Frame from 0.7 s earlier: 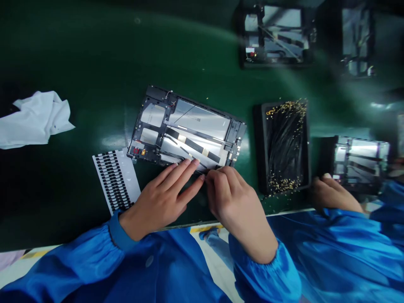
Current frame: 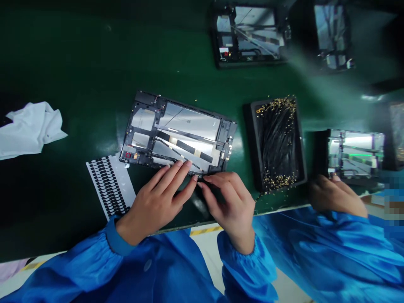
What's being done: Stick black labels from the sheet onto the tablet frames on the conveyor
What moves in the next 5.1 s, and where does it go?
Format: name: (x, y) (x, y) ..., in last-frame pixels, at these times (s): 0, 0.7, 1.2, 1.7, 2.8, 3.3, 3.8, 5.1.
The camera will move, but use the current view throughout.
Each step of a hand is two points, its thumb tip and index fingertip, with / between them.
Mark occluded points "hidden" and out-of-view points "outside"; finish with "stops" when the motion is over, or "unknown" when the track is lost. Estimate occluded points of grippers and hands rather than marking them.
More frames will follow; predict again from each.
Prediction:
black tablet frame with silver plate: (179, 137) (179, 137) (179, 137) (179, 137) (71, 15) outside stops
black tablet frame with silver plate: (250, 35) (250, 35) (250, 35) (250, 35) (250, 35) (250, 35) outside (157, 122)
left hand: (179, 192)/(195, 177) (178, 192)/(200, 176) (179, 191)/(198, 175) (177, 191)/(198, 176) (105, 212)/(63, 193) (123, 193)/(95, 165) (133, 186)/(120, 155) (116, 206)/(114, 182)
right hand: (204, 182)/(202, 181) (208, 181)/(202, 178) (209, 186)/(204, 176) (208, 187)/(203, 178) (132, 29)/(132, 35) outside/(132, 10) outside (120, 196)/(115, 199)

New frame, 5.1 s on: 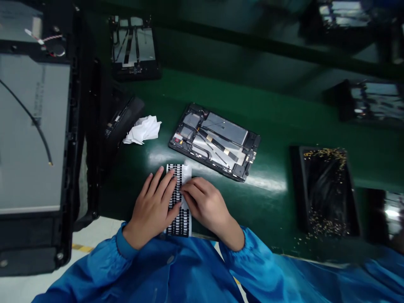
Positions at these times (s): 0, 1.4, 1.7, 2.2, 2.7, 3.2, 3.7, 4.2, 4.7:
left hand: (175, 198)/(176, 179) (192, 187)/(192, 158) (191, 177)/(192, 154) (191, 176)/(194, 155) (192, 175)/(195, 155) (191, 175)/(198, 153) (192, 175)/(195, 155) (192, 176)/(198, 154) (195, 181)/(193, 157)
right hand: (185, 190)/(178, 191) (203, 158)/(197, 157) (203, 157)/(196, 157) (200, 156)/(196, 155) (203, 158)/(200, 154) (204, 157)/(201, 156) (204, 158)/(200, 154) (204, 159)/(201, 153) (201, 171)/(195, 168)

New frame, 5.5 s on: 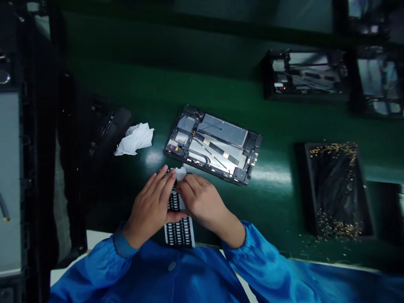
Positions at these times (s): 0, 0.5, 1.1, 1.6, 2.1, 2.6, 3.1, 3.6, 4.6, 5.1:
black tablet frame with silver plate: (213, 144) (213, 144) (213, 144) (213, 144) (213, 144) (213, 144) (213, 144) (213, 144) (144, 52) (82, 41)
left hand: (187, 207)/(177, 173) (183, 203)/(180, 176) (215, 191)/(221, 170) (215, 191)/(231, 168) (216, 191)/(231, 168) (215, 191)/(231, 172) (215, 191)/(230, 173) (214, 191)/(229, 174) (202, 189)/(193, 161) (205, 187)/(194, 159)
right hand: (177, 188)/(177, 189) (206, 186)/(201, 188) (234, 180)/(230, 178) (236, 179)/(231, 177) (235, 180)/(230, 177) (236, 179)/(232, 177) (240, 187)/(236, 173) (246, 186)/(239, 174) (166, 48)/(168, 54) unknown

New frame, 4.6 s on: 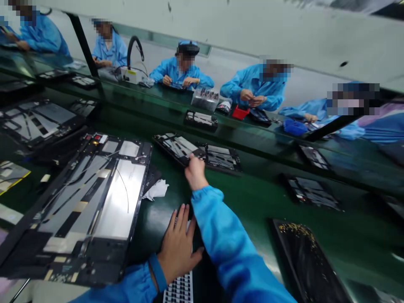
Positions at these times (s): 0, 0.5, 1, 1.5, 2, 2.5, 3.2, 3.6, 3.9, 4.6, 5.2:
black tablet frame with silver plate: (179, 148) (151, 137) (151, 137) (151, 137) (151, 137) (151, 137) (151, 137) (151, 137) (151, 137) hidden hidden
black tablet frame with silver plate: (221, 157) (221, 157) (215, 172) (207, 194) (206, 208) stops
white sheet of black labels: (179, 267) (179, 267) (179, 267) (180, 272) (182, 285) (181, 280) stops
left hand: (201, 246)/(195, 216) (203, 244)/(195, 216) (201, 245)/(196, 216) (186, 269)/(189, 236) (188, 283)/(193, 249) (189, 284)/(192, 247) (184, 273)/(189, 244) (185, 253)/(190, 233) (186, 249)/(189, 227) stops

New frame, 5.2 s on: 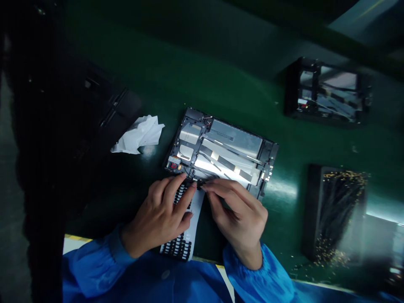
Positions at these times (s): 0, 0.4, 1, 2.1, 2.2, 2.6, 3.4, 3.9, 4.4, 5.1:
left hand: (187, 206)/(194, 184) (187, 206)/(197, 183) (188, 207)/(194, 182) (188, 205)/(199, 182) (188, 205)/(198, 182) (189, 205)/(198, 182) (190, 216)/(192, 189) (185, 216)/(187, 195) (182, 215)/(188, 195) (219, 212)/(233, 190)
right hand: (210, 187)/(202, 190) (211, 188)/(201, 188) (212, 188)/(202, 188) (212, 187)/(207, 185) (212, 188)/(207, 186) (211, 188)/(206, 187) (204, 212)/(196, 208) (193, 212)/(186, 211) (208, 218)/(199, 222) (253, 200)/(246, 199)

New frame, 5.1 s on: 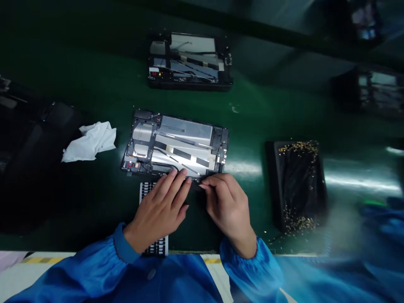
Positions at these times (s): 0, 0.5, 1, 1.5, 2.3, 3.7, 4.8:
black tablet frame with silver plate: (176, 146) (176, 146) (176, 146) (176, 146) (176, 146) (176, 146) (217, 81)
left hand: (183, 201)/(191, 178) (185, 200)/(198, 179) (185, 200)/(198, 179) (185, 200)/(198, 180) (186, 201)/(201, 178) (183, 201)/(196, 178) (182, 208)/(184, 178)
right hand: (207, 183)/(199, 184) (208, 183)/(200, 184) (208, 183)/(201, 183) (207, 184)/(201, 183) (207, 187)/(201, 184) (233, 173)/(228, 166) (232, 89)/(242, 94)

